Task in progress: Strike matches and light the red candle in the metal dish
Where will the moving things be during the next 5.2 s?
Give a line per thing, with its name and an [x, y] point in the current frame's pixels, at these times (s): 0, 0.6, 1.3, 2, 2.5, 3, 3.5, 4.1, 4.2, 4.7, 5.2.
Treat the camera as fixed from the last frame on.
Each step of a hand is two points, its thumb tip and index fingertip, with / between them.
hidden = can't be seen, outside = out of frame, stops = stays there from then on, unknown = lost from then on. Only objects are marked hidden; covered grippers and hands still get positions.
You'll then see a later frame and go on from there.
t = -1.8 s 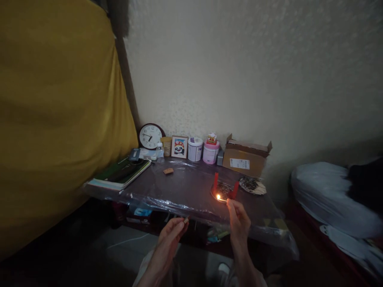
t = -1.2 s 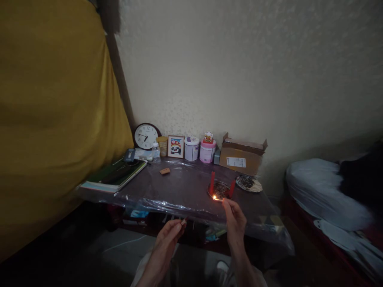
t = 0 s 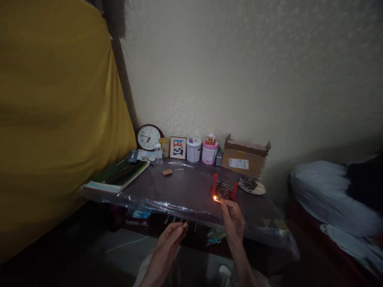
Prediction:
wooden matchstick: [218, 201] [220, 198] [219, 196] [219, 190] [219, 182] [220, 172] [221, 172] [221, 173] [220, 173] [222, 171] [224, 171]
small brown matchbox: [185, 226] [185, 226] [186, 224] [187, 217] [189, 204] [193, 184] [195, 183] [192, 185] stops
left hand: [180, 228]/[183, 226] [181, 228]/[184, 226] [182, 227]/[185, 225] [184, 218]/[186, 217] [184, 207]/[186, 205] [190, 187]/[191, 185] [194, 183]/[195, 183] [190, 186]/[191, 186] stops
right hand: [223, 204]/[221, 204] [226, 201]/[224, 200] [225, 198]/[224, 197] [225, 192]/[223, 192] [224, 184]/[224, 184] [225, 174]/[226, 174] unknown

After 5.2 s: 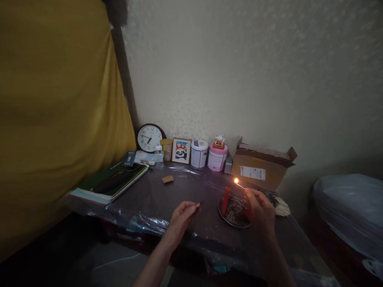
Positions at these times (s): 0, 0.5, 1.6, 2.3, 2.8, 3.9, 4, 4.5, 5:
wooden matchstick: [241, 186] [238, 186] [235, 186] stops
left hand: [195, 206]/[197, 206] [196, 209]/[196, 206] [198, 214]/[199, 208] stops
right hand: [248, 191]/[246, 192] [245, 191]/[243, 192] [241, 190]/[239, 191] stops

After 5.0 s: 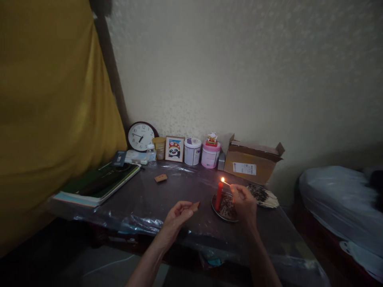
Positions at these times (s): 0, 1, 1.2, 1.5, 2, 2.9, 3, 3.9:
wooden matchstick: [227, 183] [225, 184] [225, 184] [227, 183] [246, 188] [284, 199] [287, 201] [274, 191]
small brown matchbox: [194, 206] [195, 207] [195, 207] [194, 206] [185, 200] [180, 197] [181, 197] [188, 198]
left hand: [191, 211]/[192, 205] [191, 211]/[192, 205] [191, 211]/[192, 206] [191, 211]/[192, 205] [181, 202]/[183, 199] [177, 199]/[179, 195] [178, 199]/[179, 195] [185, 199]/[185, 196]

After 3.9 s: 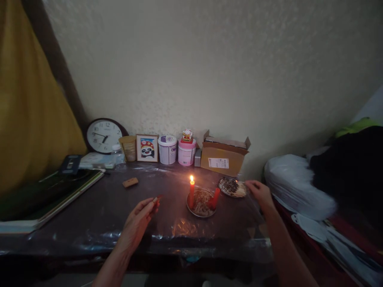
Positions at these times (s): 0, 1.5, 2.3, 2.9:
small brown matchbox: [157, 202] [164, 216] [169, 229] [171, 232]
left hand: [153, 204]/[154, 200] [163, 221]/[162, 212] [169, 238]/[169, 224] [169, 241]/[170, 226]
right hand: [252, 183]/[250, 184] [183, 222]/[180, 222] [173, 234]/[174, 225] [174, 239]/[175, 228]

